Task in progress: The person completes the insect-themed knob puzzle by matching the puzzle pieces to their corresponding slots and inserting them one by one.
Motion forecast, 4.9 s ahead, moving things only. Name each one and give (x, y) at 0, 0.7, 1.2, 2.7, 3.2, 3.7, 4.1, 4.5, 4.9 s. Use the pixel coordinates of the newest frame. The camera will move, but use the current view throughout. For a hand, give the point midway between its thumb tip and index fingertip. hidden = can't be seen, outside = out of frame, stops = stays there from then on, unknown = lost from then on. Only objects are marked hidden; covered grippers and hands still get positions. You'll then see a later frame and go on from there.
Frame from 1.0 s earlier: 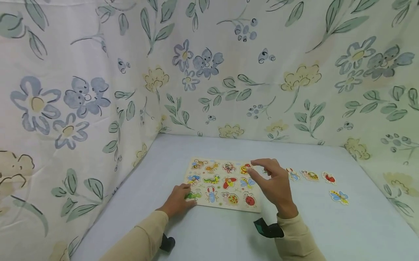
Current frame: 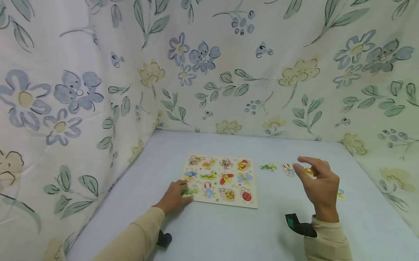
blue and yellow butterfly puzzle piece: (341, 194) (341, 194) (341, 194) (336, 191) (338, 178) (330, 168) (318, 161) (304, 157) (290, 155)
right hand: (299, 163) (340, 168) (349, 176) (345, 189) (347, 177) (341, 166) (328, 159) (314, 155) (299, 153)

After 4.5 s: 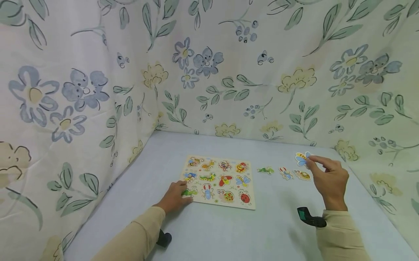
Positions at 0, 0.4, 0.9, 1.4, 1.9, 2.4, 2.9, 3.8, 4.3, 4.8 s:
blue and yellow butterfly puzzle piece: (304, 159) (291, 157) (271, 158) (256, 160) (245, 166) (242, 176) (242, 181) stops
right hand: (311, 158) (298, 156) (277, 158) (260, 159) (249, 164) (244, 174) (244, 179) (244, 179) (261, 165) (267, 165)

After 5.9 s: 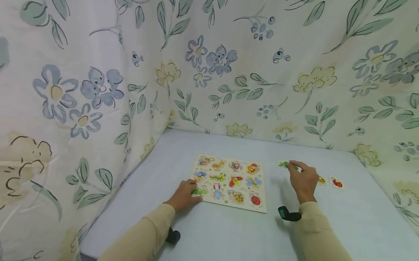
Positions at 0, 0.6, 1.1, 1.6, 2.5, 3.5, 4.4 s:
green grasshopper puzzle piece: (285, 165) (285, 161) (277, 163) (268, 163) (245, 168) (210, 181) (196, 190)
right hand: (291, 163) (293, 160) (285, 161) (275, 161) (249, 166) (212, 179) (197, 187)

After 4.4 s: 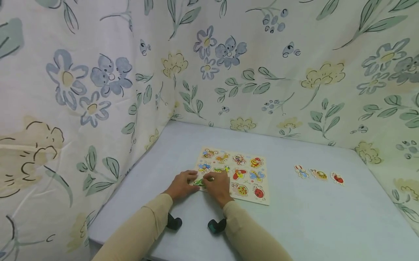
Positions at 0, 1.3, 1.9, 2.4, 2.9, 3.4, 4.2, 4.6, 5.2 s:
blue stag beetle puzzle piece with red pincers: (301, 172) (301, 172) (301, 172) (301, 172) (301, 172) (301, 172) (306, 170) (305, 170) (314, 162)
right hand: (202, 179) (206, 176) (236, 153) (270, 142) (306, 134) (310, 148) (305, 167) (304, 171) (313, 163)

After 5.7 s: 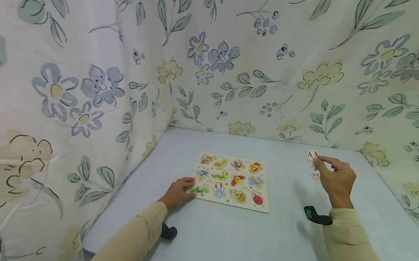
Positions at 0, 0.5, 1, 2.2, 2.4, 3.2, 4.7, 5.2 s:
blue stag beetle puzzle piece with red pincers: (314, 159) (304, 164) (279, 165) (224, 171) (220, 176) (218, 190) stops
right hand: (319, 159) (311, 163) (285, 166) (224, 174) (219, 176) (217, 189) (235, 171) (270, 158)

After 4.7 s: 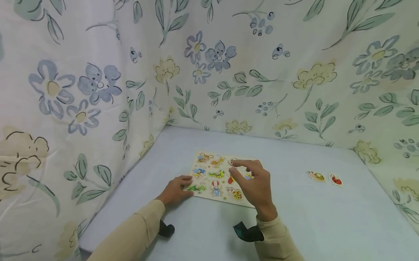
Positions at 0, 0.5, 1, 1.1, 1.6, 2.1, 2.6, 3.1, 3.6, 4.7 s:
yellow snail puzzle piece: (317, 176) (317, 176) (317, 176) (317, 176) (317, 176) (317, 176) (317, 176) (314, 176) (318, 173) (335, 159)
right hand: (231, 168) (266, 155) (300, 152) (308, 151) (330, 153) (332, 163) (326, 172) (322, 177) (326, 174) (345, 160)

